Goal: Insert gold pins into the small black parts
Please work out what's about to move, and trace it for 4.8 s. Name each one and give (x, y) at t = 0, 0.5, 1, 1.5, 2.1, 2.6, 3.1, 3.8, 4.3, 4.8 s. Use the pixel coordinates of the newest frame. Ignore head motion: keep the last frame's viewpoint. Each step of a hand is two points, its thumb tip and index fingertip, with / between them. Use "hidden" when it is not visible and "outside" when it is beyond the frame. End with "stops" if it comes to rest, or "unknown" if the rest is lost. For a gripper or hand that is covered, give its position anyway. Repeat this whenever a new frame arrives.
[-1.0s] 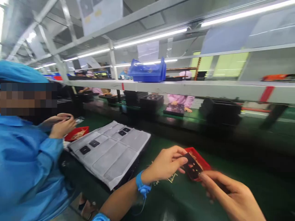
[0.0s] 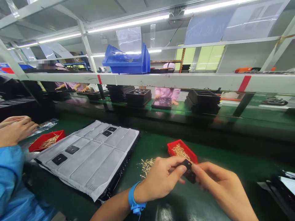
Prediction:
small black plastic part: (188, 171) (188, 169) (186, 169) (186, 172) (186, 173) (183, 168) (183, 166) (180, 167) (182, 167) (185, 169)
left hand: (186, 168)/(194, 163) (185, 168)/(191, 165) (185, 166)/(185, 166) (184, 164)/(183, 166) (183, 165)/(181, 168) (180, 160)/(177, 163) (181, 159)/(177, 157) (180, 152)/(189, 171) (184, 161)/(183, 162) (185, 173)/(187, 166)
right hand: (192, 165)/(194, 178) (190, 164)/(191, 177) (190, 168)/(197, 186) (191, 169)/(201, 189) (191, 168)/(201, 189) (192, 170)/(200, 183) (191, 167)/(191, 173) (192, 169)/(189, 170) (191, 169)/(189, 173) (191, 169)/(192, 179)

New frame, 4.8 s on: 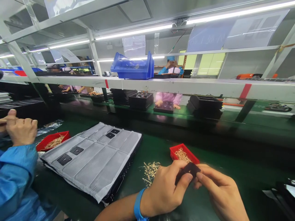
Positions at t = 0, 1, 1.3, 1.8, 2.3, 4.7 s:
small black plastic part: (189, 172) (217, 159) hidden hidden hidden hidden
left hand: (189, 176)/(191, 170) (160, 178)/(160, 177) (165, 182)/(162, 181) (170, 160)/(170, 160) (191, 160)/(191, 164) (151, 136)/(150, 133)
right hand: (195, 172)/(196, 183) (218, 157)/(217, 162) (218, 154)/(216, 153) unknown

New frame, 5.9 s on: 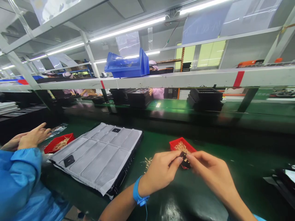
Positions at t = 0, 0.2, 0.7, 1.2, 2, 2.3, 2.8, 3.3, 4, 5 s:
left hand: (181, 159)/(185, 164) (181, 158)/(185, 164) (184, 153)/(184, 157) (182, 150)/(178, 141) (183, 149)/(181, 150) (183, 150)/(182, 151) (182, 151)/(182, 152) (179, 149)/(179, 150) (179, 153)/(179, 150) (180, 158)/(182, 154)
right hand: (187, 155)/(187, 163) (187, 155)/(188, 164) (186, 154)/(188, 161) (188, 155)/(188, 162) (186, 157)/(188, 167) (187, 155)/(192, 169) (188, 156)/(194, 169) (191, 160)/(198, 168) (192, 158)/(189, 157) (191, 157)/(192, 162)

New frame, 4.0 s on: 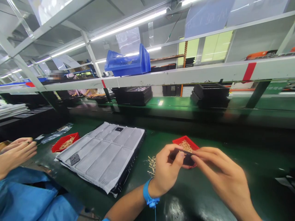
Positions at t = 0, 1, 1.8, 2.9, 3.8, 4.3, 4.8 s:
small black plastic part: (184, 158) (186, 160) (186, 161) (187, 163) (184, 161) (184, 156) (184, 162)
left hand: (182, 153)/(183, 150) (184, 158)/(185, 154) (183, 161)/(184, 155) (185, 162)/(187, 157) (181, 153)/(180, 152) (172, 139)/(191, 152) (187, 153)/(188, 154)
right hand: (196, 158)/(193, 157) (195, 157)/(196, 163) (194, 160)/(197, 166) (193, 161)/(199, 167) (192, 158)/(199, 154) (198, 160)/(200, 159) (193, 160)/(193, 164)

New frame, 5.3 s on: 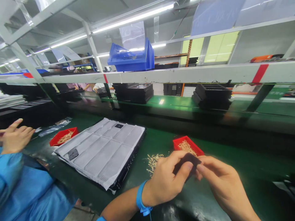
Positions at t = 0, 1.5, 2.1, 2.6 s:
small black plastic part: (189, 164) (183, 164) hidden hidden
left hand: (189, 165)/(193, 159) (184, 160)/(188, 155) (164, 158)/(164, 156) (170, 167)/(166, 168)
right hand: (195, 163)/(196, 170) (195, 164)/(190, 166) (227, 144)/(224, 146) (223, 141)/(221, 139)

